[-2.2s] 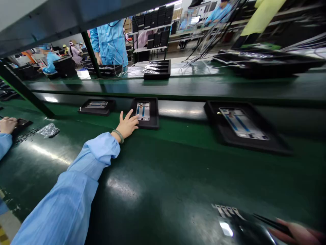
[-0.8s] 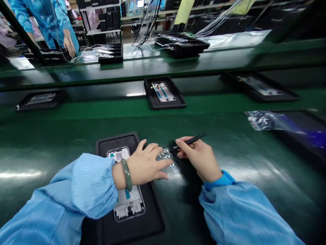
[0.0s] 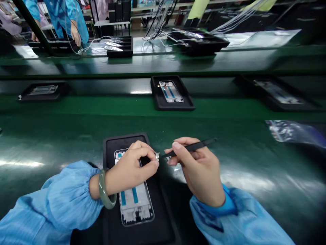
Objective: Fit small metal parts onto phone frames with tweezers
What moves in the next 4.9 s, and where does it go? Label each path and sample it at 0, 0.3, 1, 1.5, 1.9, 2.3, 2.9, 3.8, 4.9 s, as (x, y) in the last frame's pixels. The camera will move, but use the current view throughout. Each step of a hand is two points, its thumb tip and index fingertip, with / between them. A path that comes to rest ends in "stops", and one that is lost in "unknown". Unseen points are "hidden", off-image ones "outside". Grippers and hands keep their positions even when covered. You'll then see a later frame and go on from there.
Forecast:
black tweezers: (188, 148) (164, 142) (141, 142) (141, 143) (141, 143) (144, 141) (138, 143) stops
small metal part: (157, 156) (139, 152) (122, 151) (122, 151) (122, 152) hidden hidden hidden hidden
left hand: (157, 162)/(156, 165) (129, 167)/(129, 158) (122, 173)/(122, 159) (122, 173)/(122, 159) (121, 172)/(125, 157) (122, 171)/(126, 155) (122, 171)/(125, 154) stops
right hand: (172, 143)/(175, 142) (150, 140)/(153, 139) (130, 142)/(132, 145) (129, 143)/(131, 145) (128, 144)/(130, 146) (131, 142)/(132, 140) (127, 143)/(128, 143) stops

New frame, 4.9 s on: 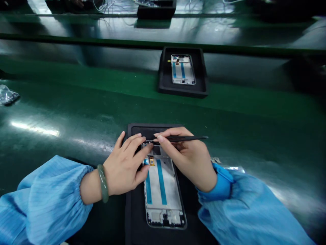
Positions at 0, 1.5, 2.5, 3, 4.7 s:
black tweezers: (177, 139) (175, 138) (165, 137) (173, 134) outside
left hand: (148, 166)/(153, 145) (148, 165)/(153, 146) (149, 165)/(153, 146) (148, 165)/(154, 146) (215, 196)/(183, 166)
right hand: (160, 137)/(160, 136) (158, 137)/(158, 137) (156, 136)/(153, 138) (158, 134)/(159, 134) (318, 126)/(306, 130)

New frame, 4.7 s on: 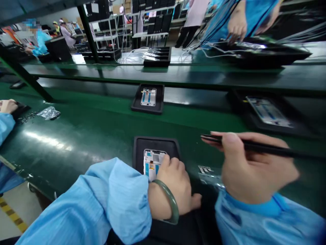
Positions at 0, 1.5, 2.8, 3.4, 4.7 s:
black tweezers: (255, 146) hidden (236, 168) (236, 163) (157, 143)
black tray with phone frame: (159, 178) (100, 92) stops
black tray with phone frame: (148, 98) (155, 95) (150, 179) stops
small metal part: hidden hidden (211, 173) (205, 169) (140, 151)
left hand: (206, 199)/(181, 175) (150, 115)/(148, 109) (207, 208)/(213, 188) (204, 174)/(201, 169) (140, 170)/(140, 160)

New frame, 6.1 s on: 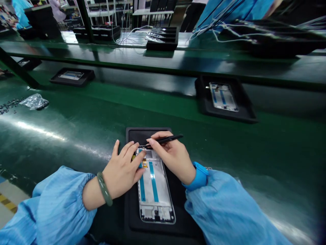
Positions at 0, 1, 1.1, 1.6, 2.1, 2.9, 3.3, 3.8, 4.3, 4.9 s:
left hand: (142, 167)/(146, 152) (143, 167)/(146, 151) (143, 168)/(146, 151) (145, 168)/(146, 152) (145, 168)/(146, 151) (145, 167)/(146, 151) (145, 167)/(146, 151) (145, 167)/(147, 151) (144, 167)/(146, 151) (139, 147)/(142, 145)
right hand: (150, 140)/(151, 138) (149, 143)/(147, 143) (150, 143)/(148, 143) (149, 144)/(147, 144) (149, 144)/(147, 144) (148, 142)/(146, 143) (150, 142)/(148, 143) (148, 143)/(146, 143) (149, 139)/(148, 139) (151, 144)/(150, 142)

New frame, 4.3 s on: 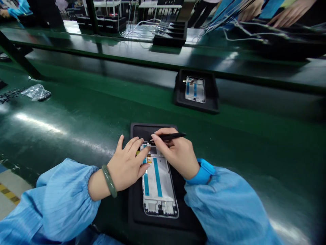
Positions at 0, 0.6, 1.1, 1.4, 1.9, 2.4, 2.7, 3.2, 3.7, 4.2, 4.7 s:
black tweezers: (167, 137) (171, 140) (171, 141) (171, 142) (172, 141) (173, 141) (172, 142) (173, 141) (172, 142) (170, 137) (170, 137)
left hand: (148, 163)/(151, 147) (144, 143)/(147, 141) (144, 143)/(146, 142) (144, 143)/(146, 142) (144, 143)/(146, 142) (145, 142)/(145, 142) (145, 142)/(145, 142) (145, 143)/(146, 142) (145, 141)/(145, 143) (151, 158)/(148, 142) (152, 158)/(148, 143)
right hand: (155, 136)/(155, 136) (157, 140)/(157, 138) (157, 142)/(156, 139) (157, 143)/(156, 140) (158, 141)/(157, 140) (158, 141)/(157, 139) (157, 141)/(157, 139) (158, 140)/(157, 139) (158, 140)/(157, 139) (156, 138)/(156, 136) (157, 138)/(157, 136)

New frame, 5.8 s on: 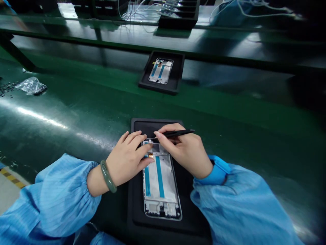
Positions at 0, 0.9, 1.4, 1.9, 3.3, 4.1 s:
black tweezers: (172, 134) outside hidden hidden (260, 170) (288, 177)
black tray with phone frame: (160, 178) (166, 179) (257, 99) (279, 85) stops
black tray with phone frame: (161, 71) (161, 71) (161, 71) (159, 65) (169, 194) (169, 194)
small metal part: hidden (219, 168) (219, 168) (219, 168) (219, 168) (237, 173)
left hand: (152, 159)/(152, 146) (197, 157)/(183, 155) (246, 123)/(239, 117) (160, 88)/(157, 86) (231, 208)/(224, 182) (235, 195)/(231, 181)
right hand: (158, 134)/(159, 134) outside unknown

